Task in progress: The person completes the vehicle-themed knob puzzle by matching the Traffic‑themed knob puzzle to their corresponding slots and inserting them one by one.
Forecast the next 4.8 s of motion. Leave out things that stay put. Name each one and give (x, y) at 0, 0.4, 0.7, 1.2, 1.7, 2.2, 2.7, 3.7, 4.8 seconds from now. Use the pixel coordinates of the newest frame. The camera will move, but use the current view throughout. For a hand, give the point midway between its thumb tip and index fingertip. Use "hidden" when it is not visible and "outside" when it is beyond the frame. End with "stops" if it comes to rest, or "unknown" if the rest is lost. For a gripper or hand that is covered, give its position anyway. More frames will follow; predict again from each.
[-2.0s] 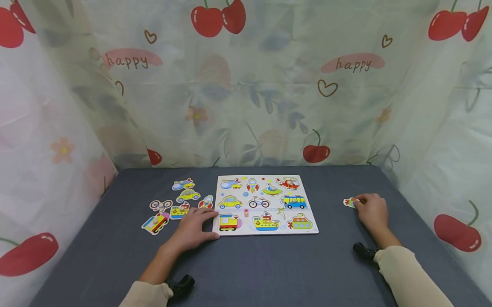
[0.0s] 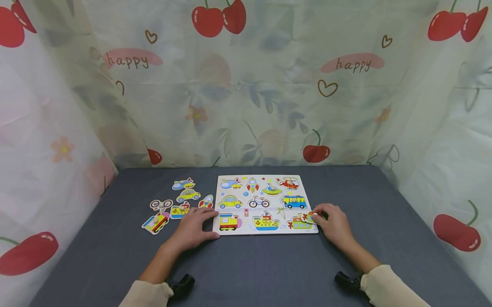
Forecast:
green submarine puzzle piece: (311, 218) (307, 221) (304, 223) stops
right hand: (311, 212) (306, 214) (302, 216) (299, 216) (298, 216) (296, 217) (295, 217) (297, 209) (303, 200)

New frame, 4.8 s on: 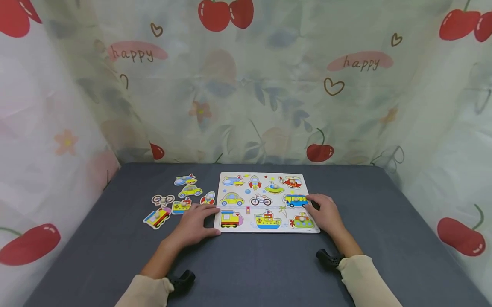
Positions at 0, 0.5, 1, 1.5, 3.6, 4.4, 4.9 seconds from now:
rocket puzzle piece: (208, 199) (208, 199) (208, 199) (209, 197) (216, 196) (238, 188) (244, 185)
left hand: (222, 218) (222, 218) (220, 211) (217, 200) (220, 190) (239, 184) (244, 181)

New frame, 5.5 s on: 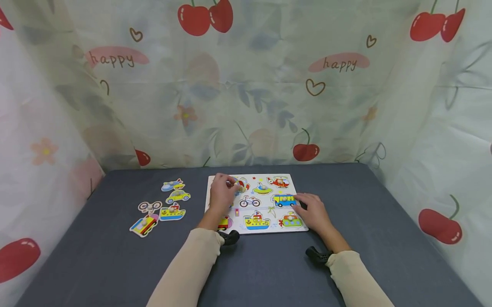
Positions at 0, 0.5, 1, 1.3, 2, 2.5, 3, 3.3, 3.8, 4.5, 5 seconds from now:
left hand: (238, 183) (241, 182) (243, 184) (245, 184) (245, 185) (241, 186) (234, 185) (232, 188) (225, 197) (200, 202) (183, 203)

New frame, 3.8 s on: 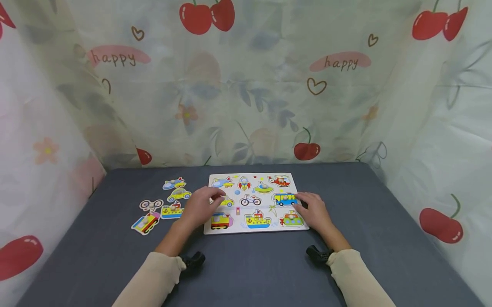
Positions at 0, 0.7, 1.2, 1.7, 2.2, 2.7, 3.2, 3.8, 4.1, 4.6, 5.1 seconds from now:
yellow and blue ship puzzle piece: (173, 211) (173, 211) (173, 211) (173, 211) (175, 211) (176, 211) (179, 209) (190, 212) (198, 216) (209, 221) (226, 223)
left hand: (226, 196) (201, 201) (184, 202) (180, 205) (179, 206) (179, 205) (183, 205) (194, 207) (202, 211) (213, 216) (228, 219)

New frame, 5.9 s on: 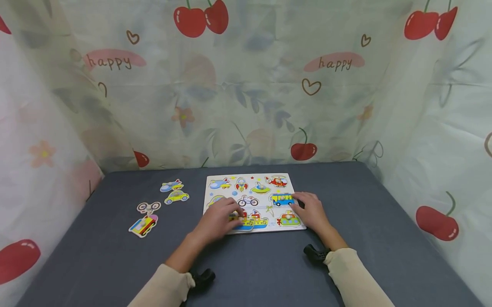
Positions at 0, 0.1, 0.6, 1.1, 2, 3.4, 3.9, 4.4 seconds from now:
yellow and blue ship puzzle piece: (242, 223) (244, 223) (253, 220) stops
left hand: (243, 217) (245, 217) (251, 212) (255, 212) (257, 214) (256, 217) stops

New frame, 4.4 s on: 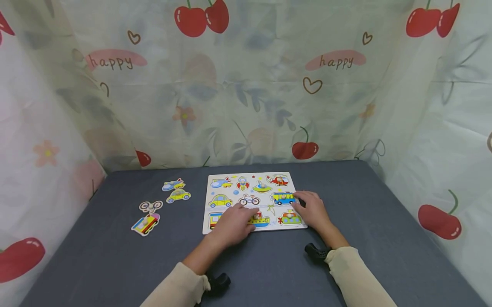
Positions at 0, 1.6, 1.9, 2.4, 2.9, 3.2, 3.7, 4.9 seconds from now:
left hand: (257, 217) (231, 213) (224, 209) (214, 199) (203, 195) (197, 193) (190, 192) (182, 192)

